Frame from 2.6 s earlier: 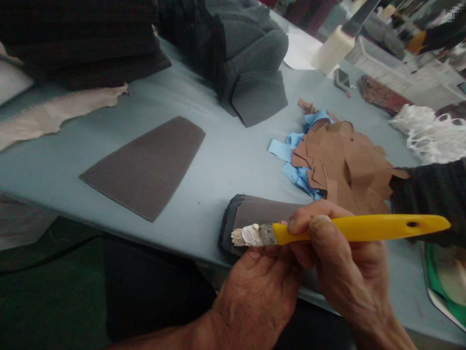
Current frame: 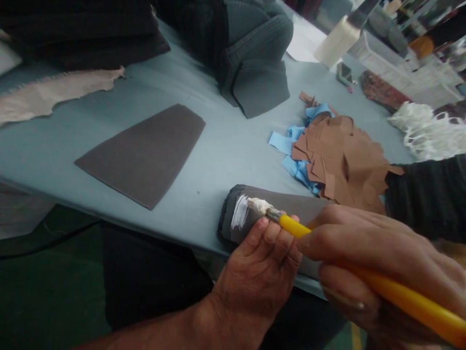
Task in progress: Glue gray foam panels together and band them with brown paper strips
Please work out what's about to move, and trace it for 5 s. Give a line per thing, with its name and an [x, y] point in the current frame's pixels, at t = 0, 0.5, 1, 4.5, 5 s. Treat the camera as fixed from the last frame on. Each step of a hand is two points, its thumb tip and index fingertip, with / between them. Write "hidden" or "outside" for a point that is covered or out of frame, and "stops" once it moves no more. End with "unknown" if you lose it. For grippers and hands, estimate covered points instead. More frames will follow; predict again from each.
yellow glue brush: [320, 245] [445, 271] outside outside [449, 290]
brown paper strip: hidden hidden hidden [382, 300] [352, 288]

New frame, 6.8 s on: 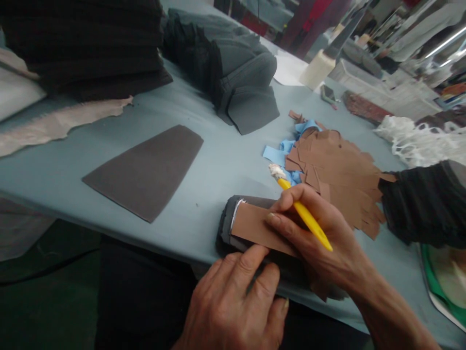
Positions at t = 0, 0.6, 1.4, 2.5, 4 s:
left hand: [276, 289]/[278, 270] [270, 288]/[274, 271] [270, 291]/[275, 272] [274, 291]/[278, 273] [236, 216]/[242, 190]

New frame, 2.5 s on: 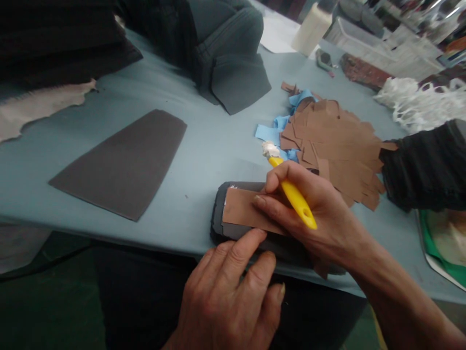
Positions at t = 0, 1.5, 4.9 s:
yellow glue brush: [288, 185] [285, 183] [368, 198]
brown paper strip: [273, 214] [277, 214] [285, 209]
left hand: [272, 276]/[276, 258] [226, 204]/[230, 175] unknown
right hand: [258, 197]/[267, 195] [258, 199]/[267, 196] [331, 209]/[345, 204]

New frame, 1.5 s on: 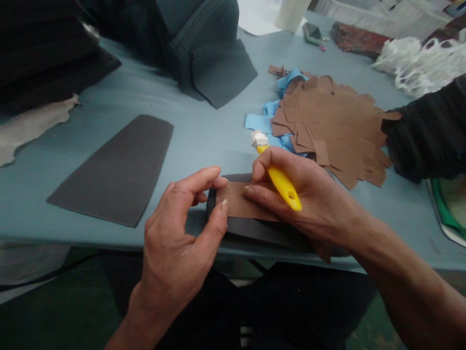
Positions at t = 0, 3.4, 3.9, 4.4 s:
yellow glue brush: [275, 171] [367, 176] [387, 182] [383, 183]
brown paper strip: [269, 204] [281, 198] stops
right hand: [249, 191]/[258, 187] [330, 192]/[344, 185] [349, 195]/[362, 190] [328, 199]/[348, 187]

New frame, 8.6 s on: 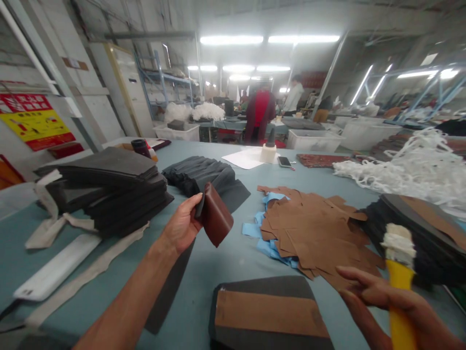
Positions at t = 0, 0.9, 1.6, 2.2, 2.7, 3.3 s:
yellow glue brush: [400, 297] [349, 328] [342, 340] hidden [369, 230] [390, 303]
dark gray panel with reddish-brown back: [214, 214] [237, 260] [256, 278] [246, 267] [272, 276] [301, 324]
left hand: [201, 191]/[205, 194] [215, 254]/[207, 230] [233, 252]/[231, 245] [200, 304]/[214, 292] [205, 285]/[211, 278] [234, 285]/[223, 288]
right hand: [335, 293]/[350, 296] [281, 310]/[302, 348] [272, 324]/outside [294, 225]/[322, 237] [305, 240]/[338, 232] [347, 297]/[369, 299]

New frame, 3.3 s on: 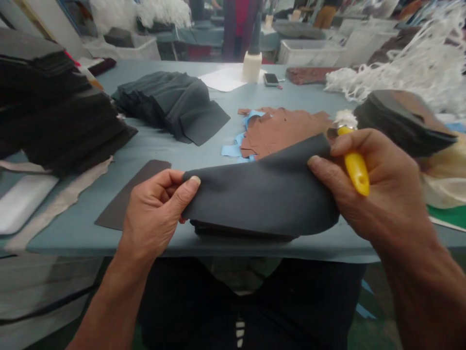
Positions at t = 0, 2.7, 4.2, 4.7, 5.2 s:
yellow glue brush: [350, 152] [345, 208] [326, 213] stops
dark gray panel with reddish-brown back: [264, 194] [254, 205] [259, 206] [255, 208] [254, 210]
left hand: [200, 181]/[191, 188] [270, 172]/[247, 173] [273, 184]/[260, 184] [227, 170]/[225, 179] [210, 247]/[207, 187]
right hand: [310, 162]/[331, 158] [294, 235]/[320, 221] [283, 238]/[306, 223] [284, 240]/[308, 224] [284, 242]/[312, 227]

